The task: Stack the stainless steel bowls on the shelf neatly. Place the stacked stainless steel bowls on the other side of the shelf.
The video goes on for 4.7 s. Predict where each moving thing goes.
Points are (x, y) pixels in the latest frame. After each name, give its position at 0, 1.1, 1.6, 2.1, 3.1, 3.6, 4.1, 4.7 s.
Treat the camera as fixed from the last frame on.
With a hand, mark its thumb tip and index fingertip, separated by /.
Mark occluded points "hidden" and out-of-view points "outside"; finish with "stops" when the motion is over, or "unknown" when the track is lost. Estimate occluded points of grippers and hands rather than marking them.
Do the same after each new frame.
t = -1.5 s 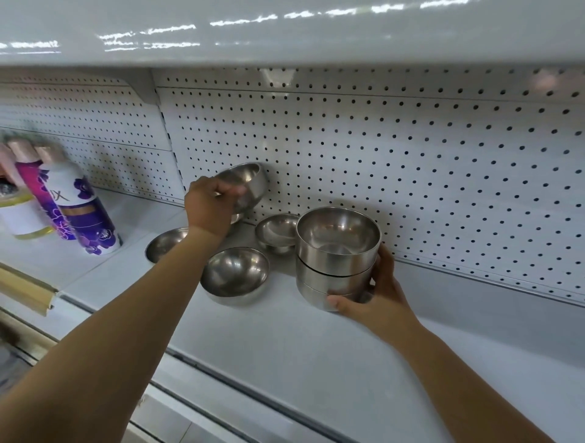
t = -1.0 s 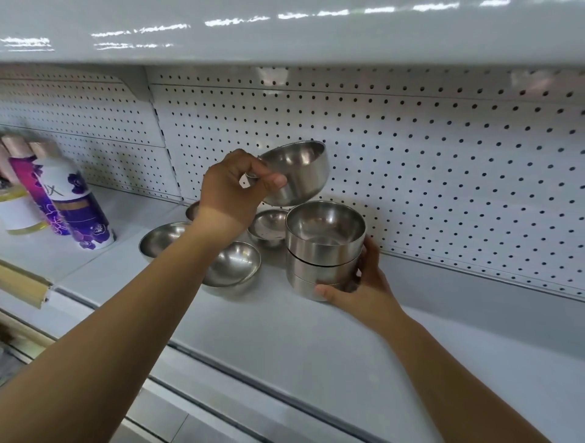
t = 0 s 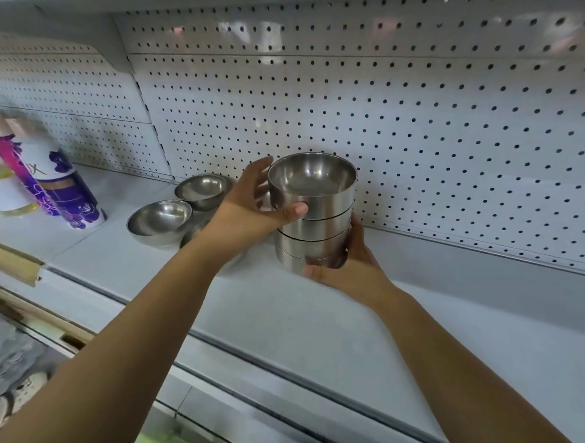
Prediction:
deep steel bowl: (313, 185) (303, 288) outside hidden hidden hidden hidden hidden
stack of three deep steel bowls: (313, 242) (285, 391) outside hidden hidden hidden hidden hidden
left hand: (306, 211)/(276, 161) (257, 336)/(267, 263) outside/(436, 398) unknown
right hand: (303, 271)/(340, 209) (272, 434)/(346, 327) outside unknown

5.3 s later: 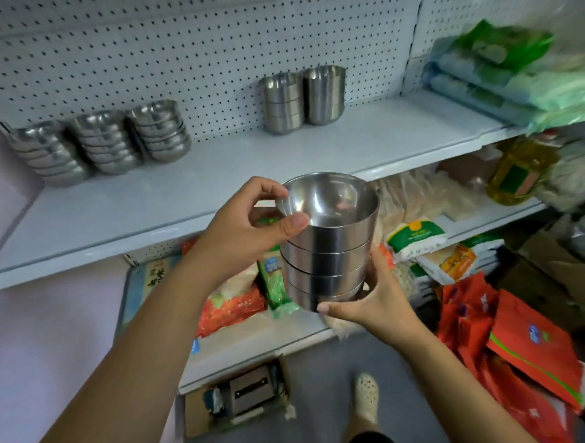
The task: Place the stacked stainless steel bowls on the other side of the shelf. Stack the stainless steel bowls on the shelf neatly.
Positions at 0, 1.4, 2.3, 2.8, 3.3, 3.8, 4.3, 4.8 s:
deep steel bowl: (328, 211) (407, 49) (377, 47) (375, 48) (372, 53) hidden hidden hidden
stack of three deep steel bowls: (324, 274) (391, 100) (368, 87) (367, 87) (372, 85) hidden hidden hidden
left hand: (310, 216)/(289, 198) (374, 79)/(367, 72) (352, 132)/(336, 135) (349, 136)/(336, 135) (346, 144)/(331, 144) (282, 274)/(262, 273) outside unknown
right hand: (320, 308)/(348, 245) (375, 128)/(391, 97) (357, 108)/(381, 73) (357, 107)/(383, 74) (366, 137)/(378, 110) (300, 255)/(286, 240) outside outside

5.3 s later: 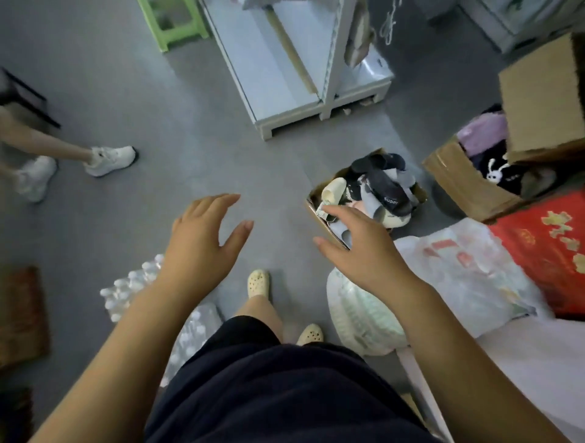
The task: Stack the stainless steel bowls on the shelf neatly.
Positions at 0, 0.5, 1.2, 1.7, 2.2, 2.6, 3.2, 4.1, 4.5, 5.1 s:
left hand: (248, 222)/(236, 197) (109, 76)/(98, 61) outside outside outside outside outside outside outside outside
right hand: (318, 238)/(323, 205) (193, 89)/(197, 63) outside outside outside outside outside outside outside outside

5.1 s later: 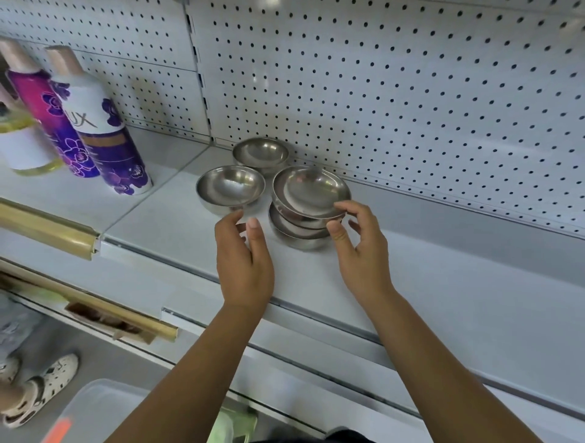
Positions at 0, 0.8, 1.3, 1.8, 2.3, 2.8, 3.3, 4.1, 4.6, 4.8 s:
shallow steel bowl: (310, 196) (308, 209) (306, 224) stops
shallow steel bowl: (230, 189) (231, 190) (250, 164) (305, 187) (311, 200) (307, 197) stops
shallow steel bowl: (261, 155) (261, 155) (261, 155) (261, 155) (261, 155) (261, 155) (259, 155) (293, 137) (309, 181) (309, 183)
left hand: (250, 220)/(243, 211) (231, 207)/(208, 195) (239, 193)/(225, 187) (286, 203)/(273, 194) (286, 213)/(278, 199) (252, 180)/(239, 162) (253, 170)/(244, 160) (267, 163)/(256, 144) (286, 204)/(279, 184) (287, 205)/(279, 185)
right hand: (332, 220)/(334, 205) (317, 230)/(325, 201) (315, 230)/(330, 194) (315, 231)/(350, 191) (310, 231)/(342, 192) (301, 243)/(339, 193) (300, 244)/(336, 196) (299, 242)/(335, 194) stops

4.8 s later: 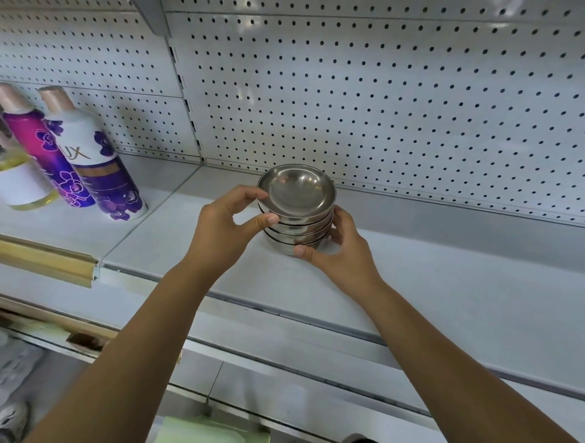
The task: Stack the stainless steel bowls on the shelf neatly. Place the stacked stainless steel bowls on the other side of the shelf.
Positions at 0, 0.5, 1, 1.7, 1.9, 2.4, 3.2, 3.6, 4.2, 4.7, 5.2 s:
shallow steel bowl: (294, 247) (294, 247) (300, 247) (495, 313) outside outside hidden hidden hidden hidden hidden
shallow steel bowl: (296, 237) (296, 237) (298, 238) outside outside hidden hidden hidden hidden hidden hidden
shallow steel bowl: (297, 227) (297, 227) (300, 227) (523, 296) outside hidden hidden hidden hidden hidden hidden
shallow steel bowl: (296, 194) (295, 193) (296, 194) (557, 253) outside hidden hidden hidden hidden hidden hidden
left hand: (277, 217)/(268, 198) (280, 214)/(261, 177) (288, 221)/(267, 180) (551, 296)/(486, 213) outside unknown
right hand: (294, 249)/(325, 203) (291, 254)/(329, 200) (295, 257)/(321, 207) (511, 335)/(545, 265) outside unknown

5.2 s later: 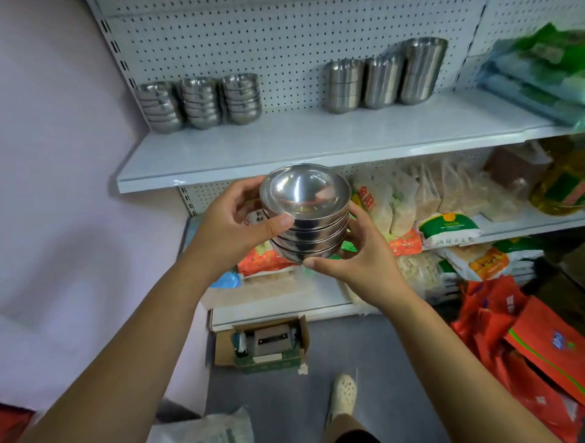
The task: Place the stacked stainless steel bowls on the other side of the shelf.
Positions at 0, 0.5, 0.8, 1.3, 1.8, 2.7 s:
shallow steel bowl: (306, 256) (298, 140) (297, 125) (296, 128) (295, 129) (286, 111)
shallow steel bowl: (306, 246) (298, 133) (297, 120) (295, 124) (295, 125) (286, 106)
shallow steel bowl: (306, 235) (297, 126) (296, 114) (293, 119) (294, 121) (285, 100)
shallow steel bowl: (305, 196) (293, 98) (292, 92) (290, 101) (290, 102) (282, 86)
left hand: (290, 223)/(270, 180) (288, 109)/(269, 88) (289, 102)/(273, 86) (287, 107)/(272, 95) (267, 109)/(266, 111) (266, 132)/(263, 145)
right hand: (305, 263)/(335, 197) (298, 148)/(316, 105) (298, 132)/(310, 98) (296, 136)/(305, 106) (292, 132)/(304, 106) (278, 111)/(295, 95)

